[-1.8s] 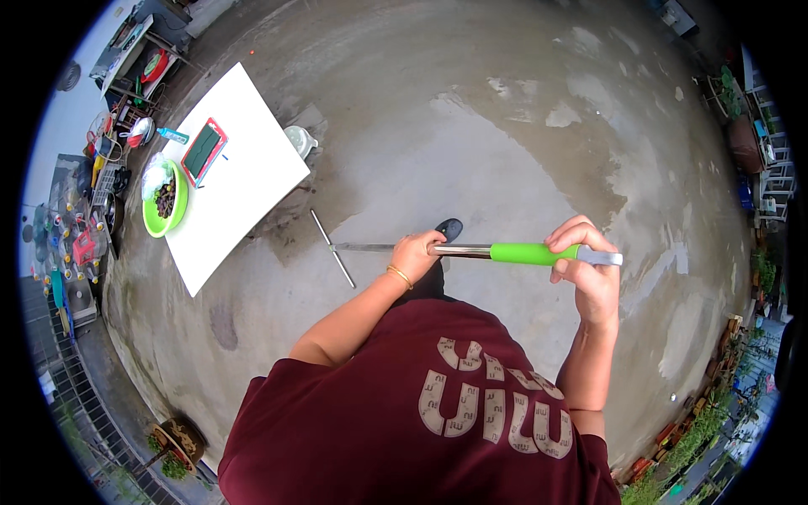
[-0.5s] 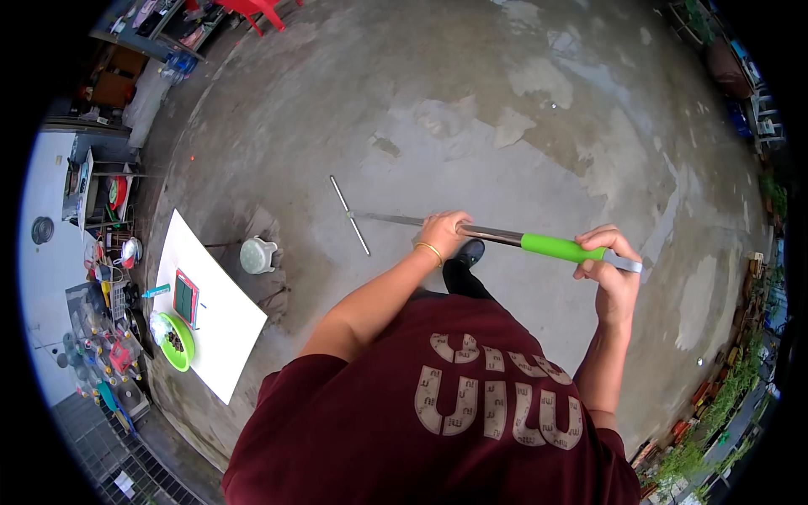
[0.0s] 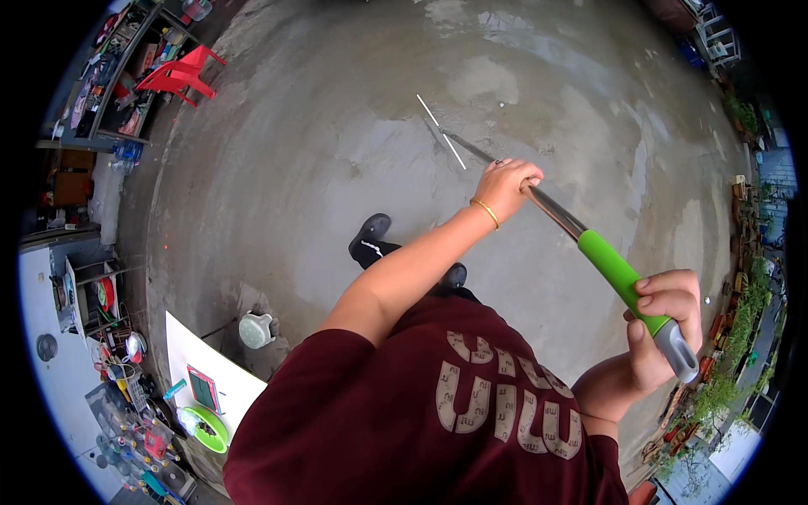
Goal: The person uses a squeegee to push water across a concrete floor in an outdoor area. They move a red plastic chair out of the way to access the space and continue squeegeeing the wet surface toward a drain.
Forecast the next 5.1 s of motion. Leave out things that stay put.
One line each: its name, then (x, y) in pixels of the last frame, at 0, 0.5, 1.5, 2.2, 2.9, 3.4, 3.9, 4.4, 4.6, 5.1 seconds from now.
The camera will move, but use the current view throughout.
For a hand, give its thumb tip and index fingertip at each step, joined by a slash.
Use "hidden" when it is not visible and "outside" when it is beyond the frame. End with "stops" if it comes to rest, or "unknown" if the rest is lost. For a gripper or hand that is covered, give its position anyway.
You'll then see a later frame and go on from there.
long squeegee with green grip: (545, 203) (355, 109) (372, 247) outside (517, 160) (564, 57) (612, 214) (676, 176) (686, 217) (672, 328)
left hand: (534, 183)/(532, 178) (400, 125)/(401, 123) (342, 207)/(349, 204) outside (520, 99)/(530, 101) (568, 25)/(572, 19) (639, 171)/(646, 171) (715, 170)/(717, 164) (721, 217)/(724, 212) (698, 318)/(703, 318)
right hand: (625, 325)/(637, 301) (393, 189)/(389, 180) (389, 268)/(386, 264) (450, 21)/(446, 28) (509, 196)/(502, 196) (560, 76)/(549, 76) (593, 236)/(583, 239) (646, 179)/(640, 177) (660, 218)/(654, 215) (651, 338)/(645, 338)

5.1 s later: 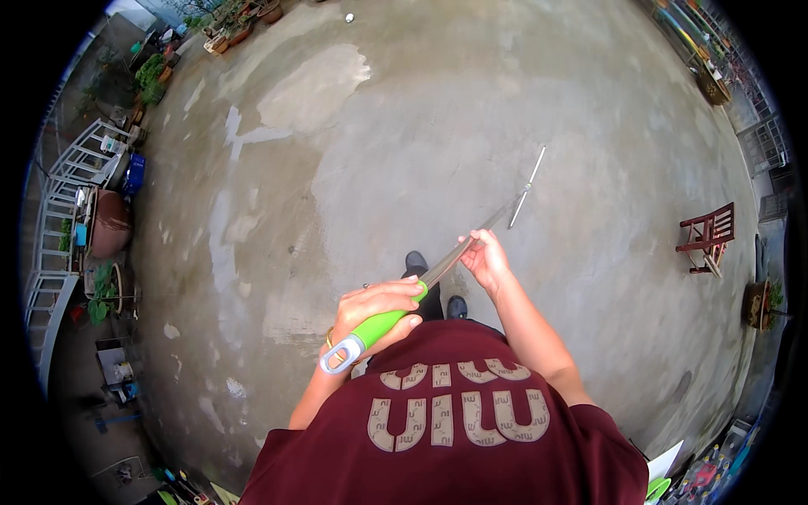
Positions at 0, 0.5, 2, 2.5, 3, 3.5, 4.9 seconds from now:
long squeegee with green grip: (449, 259) (466, 140) outside outside outside outside outside
left hand: (417, 316)/(411, 306) (436, 142)/(433, 129) outside outside outside outside outside
right hand: (474, 229)/(476, 230) (490, 143)/(490, 145) (528, 14)/(527, 19) outside outside outside outside

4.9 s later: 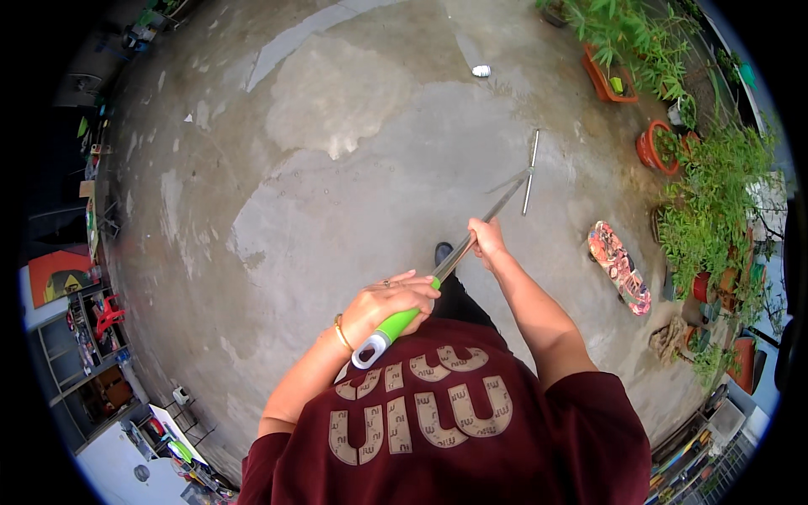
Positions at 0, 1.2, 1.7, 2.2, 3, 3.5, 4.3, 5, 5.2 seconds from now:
long squeegee with green grip: (457, 254) (424, 152) (537, 113) (433, 139) (454, 83) (431, 84) (253, 259) (217, 130) (258, 163)
small white cup-like container: (481, 71) (481, 71) (561, 39) (552, 62) (552, 62) (552, 62) hidden hidden hidden
left hand: (423, 313)/(423, 309) (396, 191)/(394, 186) (524, 118)/(526, 108) (411, 161)/(411, 147) (453, 106)/(446, 99) (424, 103)/(418, 94) (224, 288)/(206, 277) (253, 136)/(241, 142) (313, 180)/(305, 186)
right hand: (472, 224)/(478, 227) (431, 135)/(438, 146) (536, 112)/(543, 118) (437, 133)/(448, 144) (450, 78)/(457, 81) (436, 84)/(445, 84) (272, 242)/(284, 245) (167, 74)/(157, 84) (183, 117)/(178, 124)

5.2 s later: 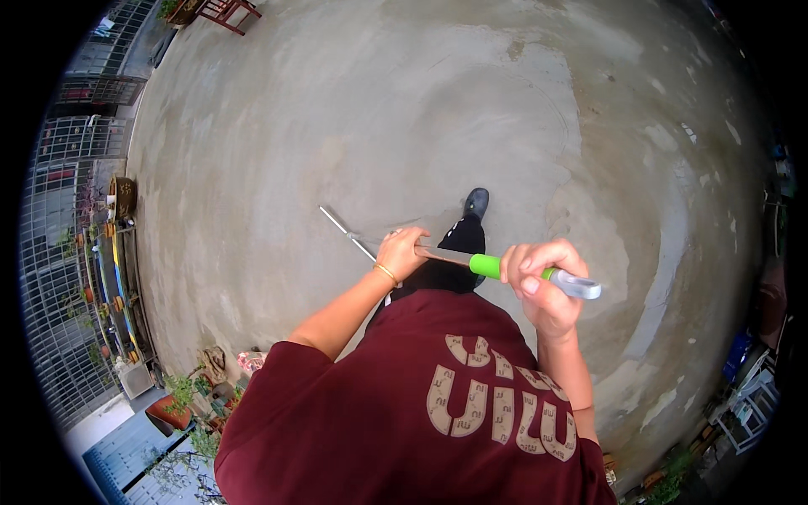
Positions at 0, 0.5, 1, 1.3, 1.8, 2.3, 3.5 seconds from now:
long squeegee with green grip: (439, 254) (539, 137) (638, 96) (555, 75) (598, 91) (662, 113) (697, 112)
left hand: (425, 249)/(427, 238) (517, 157)/(518, 155) (612, 115)/(612, 113) (524, 99)/(520, 91) (567, 107)/(565, 95) (624, 125)/(626, 122) (674, 129)/(678, 125)
right hand: (531, 280)/(532, 264) (676, 111)/(678, 111) (763, 115)/(762, 116) (679, 66)/(673, 62) (697, 99)/(693, 109) (769, 153)/(761, 167) unknown

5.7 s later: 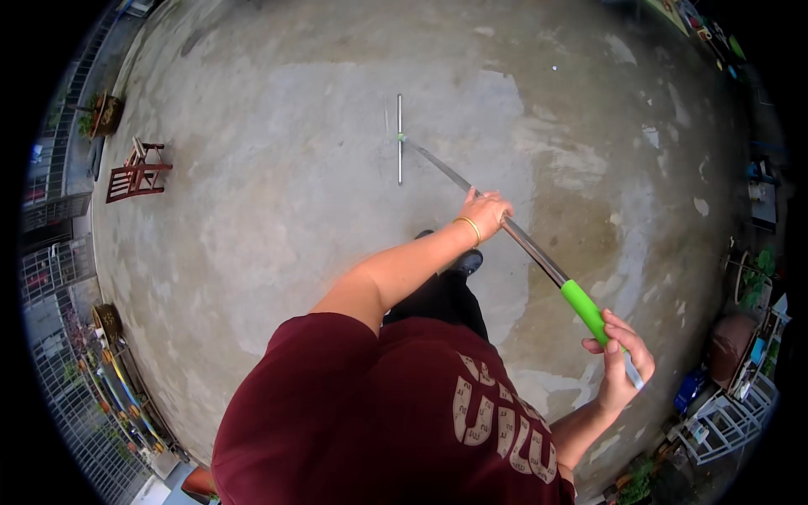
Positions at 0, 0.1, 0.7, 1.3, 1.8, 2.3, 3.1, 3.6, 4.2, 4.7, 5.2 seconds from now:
long squeegee with green grip: (520, 236) (568, 256) (460, 125) (318, 64) (465, 29) (328, 23) (578, 141) (558, 180) (650, 235) (674, 182) (596, 74)
left hand: (500, 221)/(506, 216) (548, 241)/(554, 238) (438, 125)/(440, 124) (330, 79)/(327, 75) (486, 82)/(485, 81) (340, 47)/(344, 36) (559, 169)/(572, 168) (508, 184)/(529, 176) (618, 246)/(614, 240) (639, 192)/(641, 192) (556, 89)/(557, 86)
right hand: (609, 339)/(607, 328) (643, 372)/(639, 363) (562, 193)/(556, 187) (325, 56)/(331, 52) outside (335, 5)/(338, 3) (667, 165)/(666, 183) (698, 297)/(664, 294) (759, 335)/(740, 353) (779, 284)/(764, 296) (680, 101)/(678, 108)

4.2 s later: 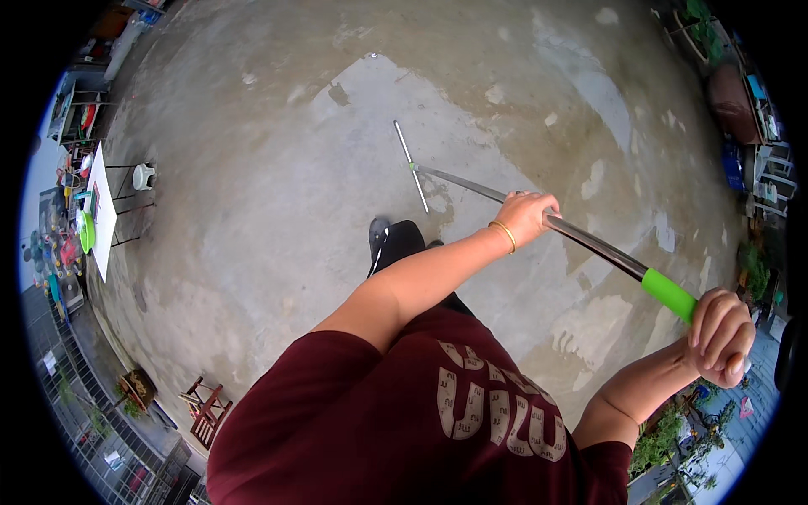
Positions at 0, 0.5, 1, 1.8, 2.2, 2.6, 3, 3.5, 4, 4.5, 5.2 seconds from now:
long squeegee with green grip: (571, 231) (559, 146) (385, 87) outside (308, 19) (459, 4) (550, 51) (473, 59) (448, 171) (563, 21) (554, 142)
left hand: (556, 219)/(550, 213) (536, 148)/(539, 146) (380, 110)/(380, 103) (424, 35)/(427, 34) (311, 55)/(310, 48) (460, 52)/(458, 53) (542, 102)/(539, 99) (497, 114)/(504, 121) (480, 100)/(492, 114) outside (580, 53)/(600, 78)
right hand: (735, 363)/(720, 361) (757, 330)/(736, 328) (477, 56)/(485, 72) outside outside outside outside (507, 164)/(499, 149) (430, 208)/(424, 205) (548, 59)/(532, 59) (532, 185)/(518, 194)

